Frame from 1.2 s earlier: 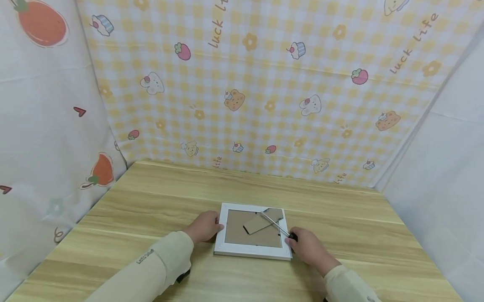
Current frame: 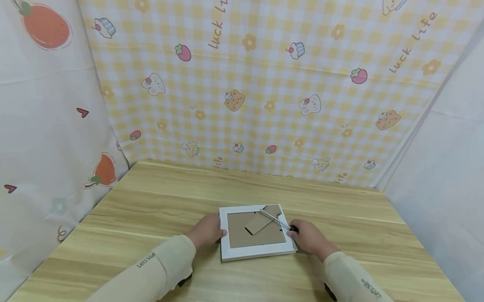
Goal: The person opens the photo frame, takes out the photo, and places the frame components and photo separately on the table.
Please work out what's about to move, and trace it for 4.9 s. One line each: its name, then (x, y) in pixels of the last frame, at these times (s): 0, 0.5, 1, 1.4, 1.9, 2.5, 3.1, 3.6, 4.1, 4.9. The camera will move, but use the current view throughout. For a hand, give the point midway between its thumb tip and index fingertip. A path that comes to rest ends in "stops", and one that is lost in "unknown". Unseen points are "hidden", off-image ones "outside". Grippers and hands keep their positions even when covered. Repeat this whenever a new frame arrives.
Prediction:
screwdriver with black and yellow handle: (285, 224) (285, 222) (286, 222) (293, 230) (292, 235) (290, 233) (290, 227) (289, 224) (289, 222) (288, 217)
left hand: (219, 235) (219, 237) (217, 231) (213, 214) (216, 214) (216, 216) (213, 219) (213, 222) (212, 225) (214, 229)
right hand: (287, 234) (286, 231) (287, 231) (294, 239) (293, 245) (293, 243) (292, 238) (292, 235) (292, 232) (291, 226)

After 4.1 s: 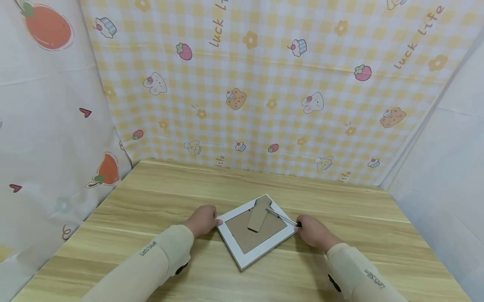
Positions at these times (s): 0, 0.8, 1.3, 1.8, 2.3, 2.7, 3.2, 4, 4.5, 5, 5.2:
screwdriver with black and yellow handle: (291, 221) (291, 216) (291, 216) (295, 213) (291, 229) (284, 230) (283, 230) (283, 226) (283, 224) stops
left hand: (215, 224) (216, 228) (216, 230) (216, 222) (221, 216) (226, 215) (229, 217) (228, 222) (228, 227) (228, 232) (229, 234)
right hand: (294, 231) (293, 225) (293, 224) (296, 223) (291, 240) (284, 244) (282, 243) (282, 239) (283, 235) stops

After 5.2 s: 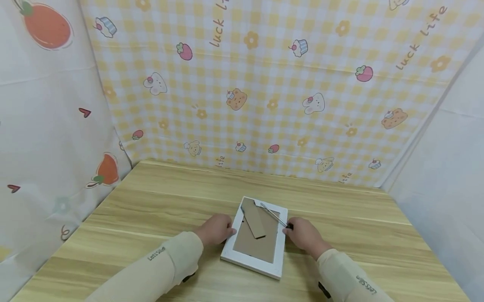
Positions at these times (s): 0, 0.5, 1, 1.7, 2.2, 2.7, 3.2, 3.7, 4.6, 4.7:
screwdriver with black and yellow handle: (284, 222) (284, 221) (282, 219) (282, 219) (277, 226) (274, 229) (273, 227) (272, 226) (261, 217) (257, 217)
right hand: (285, 234) (284, 231) (282, 229) (283, 227) (281, 235) (279, 237) (277, 235) (275, 233) (272, 218) (268, 215)

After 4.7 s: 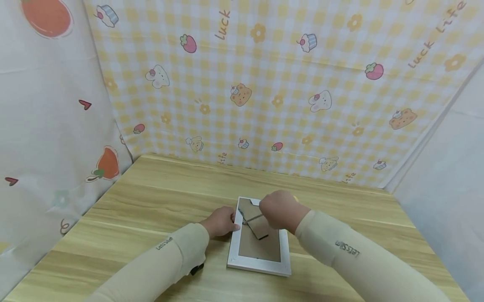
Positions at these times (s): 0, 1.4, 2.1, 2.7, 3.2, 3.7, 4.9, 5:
white photo frame: (259, 234) (258, 246) (260, 235) stops
screwdriver with black and yellow handle: (259, 216) (245, 186) (273, 223) (277, 227) (289, 229) (288, 232) (281, 225) (281, 224)
left hand: (233, 228) (235, 227) (233, 228) (232, 229) (232, 231) (231, 235) (232, 243) (233, 244)
right hand: (271, 215) (237, 211) (278, 232) (279, 236) (290, 242) (285, 244) (282, 237) (282, 236)

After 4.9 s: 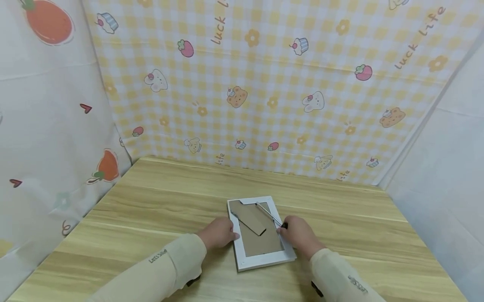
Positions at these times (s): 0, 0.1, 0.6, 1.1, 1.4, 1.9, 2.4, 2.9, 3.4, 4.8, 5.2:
screwdriver with black and yellow handle: (278, 221) (278, 221) (276, 218) (278, 217) (288, 220) (298, 234) (296, 237) (294, 236) (293, 233) (292, 221) (292, 219)
left hand: (231, 240) (231, 240) (234, 245) (234, 246) (224, 226) (220, 212) (223, 213) (224, 214) (222, 216) (221, 224) (221, 226)
right hand: (279, 234) (279, 232) (278, 229) (278, 228) (288, 231) (299, 245) (295, 247) (293, 248) (293, 244) (292, 232) (291, 230)

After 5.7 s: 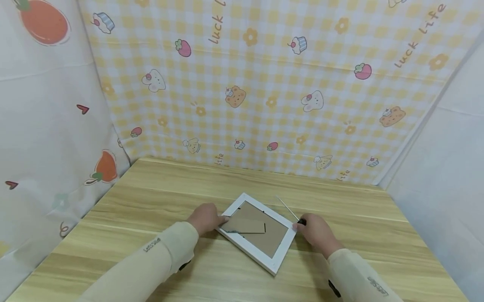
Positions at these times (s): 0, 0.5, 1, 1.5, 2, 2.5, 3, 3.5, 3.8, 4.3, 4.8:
screwdriver with black and yellow handle: (297, 217) (291, 234) (287, 238) (288, 234) (288, 232) (288, 229) (288, 228) (288, 225) (287, 224) (286, 222) (274, 226)
left hand: (218, 223) (223, 216) (226, 219) (225, 221) (225, 225) (224, 229) (225, 233) (225, 235) (225, 235) (226, 234) (224, 231)
right hand: (294, 230) (291, 246) (288, 252) (288, 247) (290, 244) (290, 241) (289, 239) (289, 236) (288, 235) (287, 234) (275, 235)

